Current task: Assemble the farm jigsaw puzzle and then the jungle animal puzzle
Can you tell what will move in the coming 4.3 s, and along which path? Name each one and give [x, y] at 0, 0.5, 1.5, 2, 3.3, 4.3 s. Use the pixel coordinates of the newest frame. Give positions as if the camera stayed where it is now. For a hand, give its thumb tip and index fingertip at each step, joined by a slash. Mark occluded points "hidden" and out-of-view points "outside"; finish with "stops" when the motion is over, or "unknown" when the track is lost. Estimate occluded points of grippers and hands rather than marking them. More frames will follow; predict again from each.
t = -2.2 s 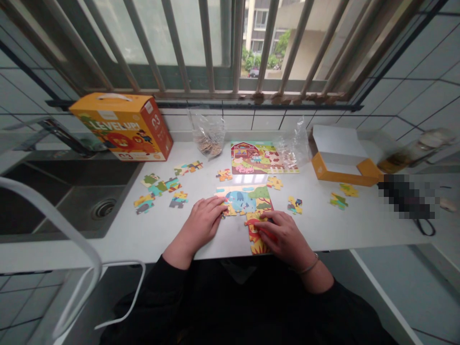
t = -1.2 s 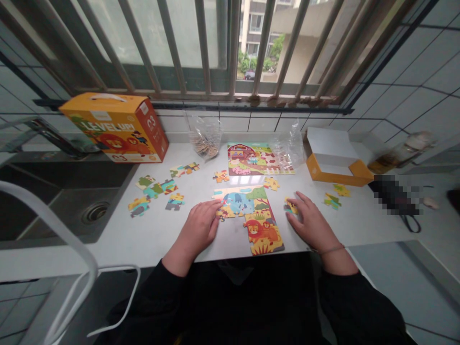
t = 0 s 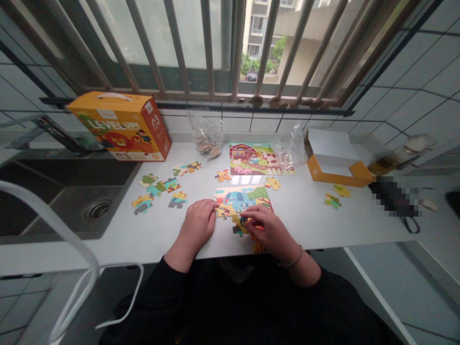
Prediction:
yellow puzzle piece with dark blue figure: [240, 224] [222, 229] [221, 229] [220, 229] [228, 219] [228, 219]
left hand: [213, 212]/[219, 209] [225, 241]/[225, 223] [224, 238]/[225, 228] [209, 221]/[208, 209] [184, 206]/[174, 196] [187, 208]/[180, 199]
right hand: [247, 223]/[239, 218] [231, 225]/[226, 224] [230, 236]/[221, 228] [229, 237]/[222, 232] [263, 247]/[260, 230] [276, 218]/[272, 215]

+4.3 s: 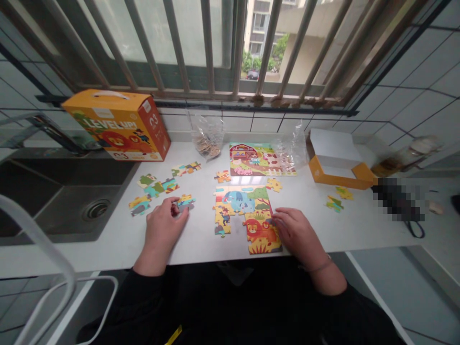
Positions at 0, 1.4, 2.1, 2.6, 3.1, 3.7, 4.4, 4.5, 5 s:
green and yellow puzzle piece: [335, 204] [331, 206] [283, 217] [273, 218] [270, 222] [268, 219] [247, 236] [244, 238] [241, 239]
left hand: [185, 209]/[178, 201] [185, 209]/[181, 202] [224, 233]/[222, 222] [223, 230]/[224, 223] [221, 230]/[223, 225] stops
right hand: [277, 221]/[272, 217] [327, 209]/[331, 203] [285, 222]/[286, 211] [273, 223]/[272, 205] [281, 225]/[268, 213] [268, 227]/[269, 211] [257, 245]/[243, 226] [253, 246]/[240, 227] [251, 248]/[239, 229]

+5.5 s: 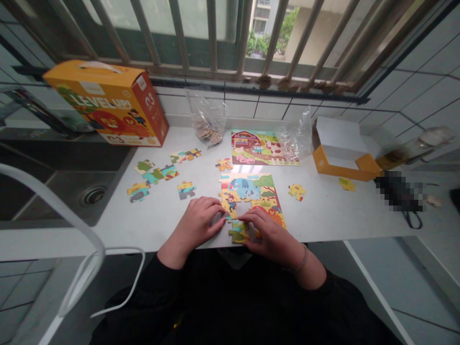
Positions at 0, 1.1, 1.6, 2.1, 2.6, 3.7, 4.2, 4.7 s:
green and yellow puzzle piece: [239, 231] [233, 235] [228, 231] [228, 230] [228, 229] [230, 229] [236, 213] [236, 213]
yellow and lime puzzle piece: [347, 184] [347, 184] [347, 184] [347, 184] [347, 184] [347, 184] [347, 184] [335, 179]
orange and yellow puzzle piece: [224, 164] [224, 164] [224, 164] [224, 164] [224, 164] [224, 164] [199, 165] [192, 168]
left hand: [223, 218]/[224, 214] [220, 217]/[225, 214] [222, 222]/[226, 220] [224, 225]/[224, 228] [224, 226]/[226, 226] [231, 242]/[231, 226] [232, 236]/[231, 225] [233, 224]/[235, 212]
right hand: [247, 240]/[238, 221] [240, 246]/[235, 228] [234, 241]/[233, 233] [234, 241]/[230, 233] [235, 240]/[231, 232] [235, 211]/[231, 201] [190, 191]/[194, 179] [329, 177]/[334, 176]

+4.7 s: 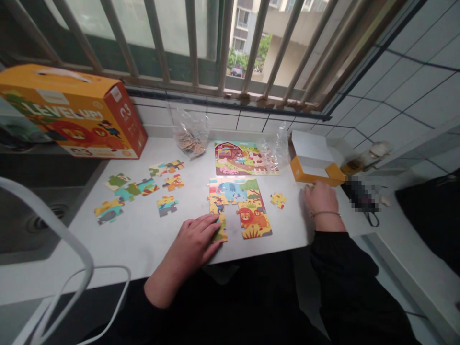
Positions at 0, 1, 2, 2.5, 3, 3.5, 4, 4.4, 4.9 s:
yellow puzzle piece with small red marks: [278, 199] [278, 199] [278, 199] [278, 199] [278, 199] [278, 199] [278, 199] [277, 201] [243, 209]
yellow and lime puzzle piece: [310, 188] [271, 211] [234, 228] stops
left hand: [219, 240]/[221, 227] [220, 239]/[222, 225] [223, 242]/[228, 232] [222, 242]/[227, 233] [223, 242]/[228, 234] [221, 240]/[224, 231] stops
right hand: [306, 186]/[310, 184] [268, 216]/[275, 202] [231, 228]/[233, 227] [249, 226]/[245, 225] [236, 240]/[227, 232] [234, 240]/[226, 234] [242, 232]/[236, 224] [279, 206]/[280, 199] [249, 216]/[245, 209]

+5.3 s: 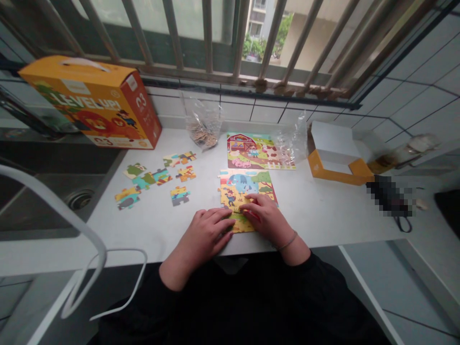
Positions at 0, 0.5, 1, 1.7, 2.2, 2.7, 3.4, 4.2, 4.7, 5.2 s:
yellow, turquoise and grey puzzle piece: [180, 196] [180, 196] [180, 196] [187, 200] [195, 206] stops
orange and yellow puzzle piece: [186, 173] [186, 173] [186, 173] [186, 173] [186, 173] [187, 175] [213, 193] stops
left hand: [230, 232]/[236, 224] [231, 232]/[235, 225] [231, 233]/[235, 225] [188, 205]/[188, 195] [180, 197]/[182, 194] [189, 181]/[182, 174] [218, 197]/[221, 189] [219, 198]/[221, 198] [190, 173]/[191, 163] [189, 166]/[188, 155]

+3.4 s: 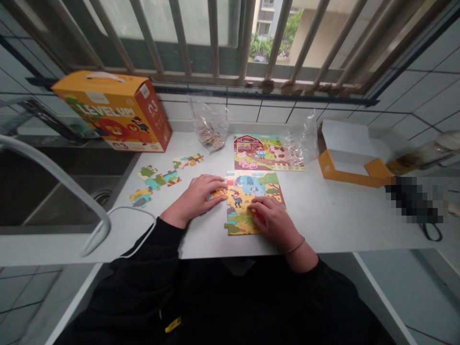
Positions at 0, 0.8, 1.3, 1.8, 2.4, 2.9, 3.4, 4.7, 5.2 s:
yellow and brown puzzle piece: [196, 159] [196, 159] [196, 159] [196, 160] [205, 176] [205, 176] [210, 175] [190, 176] [190, 176]
cream, green and turquoise puzzle piece: [181, 163] [181, 163] [181, 163] [181, 163] [181, 163] [181, 163] [181, 163] [214, 175] [220, 176]
left hand: [224, 198]/[227, 189] [225, 198]/[227, 199] [197, 174]/[198, 165] [196, 167]/[196, 157] [177, 172]/[173, 166] [181, 176]/[173, 169] [210, 185]/[213, 180] [225, 180]/[214, 179] [225, 182]/[227, 180]

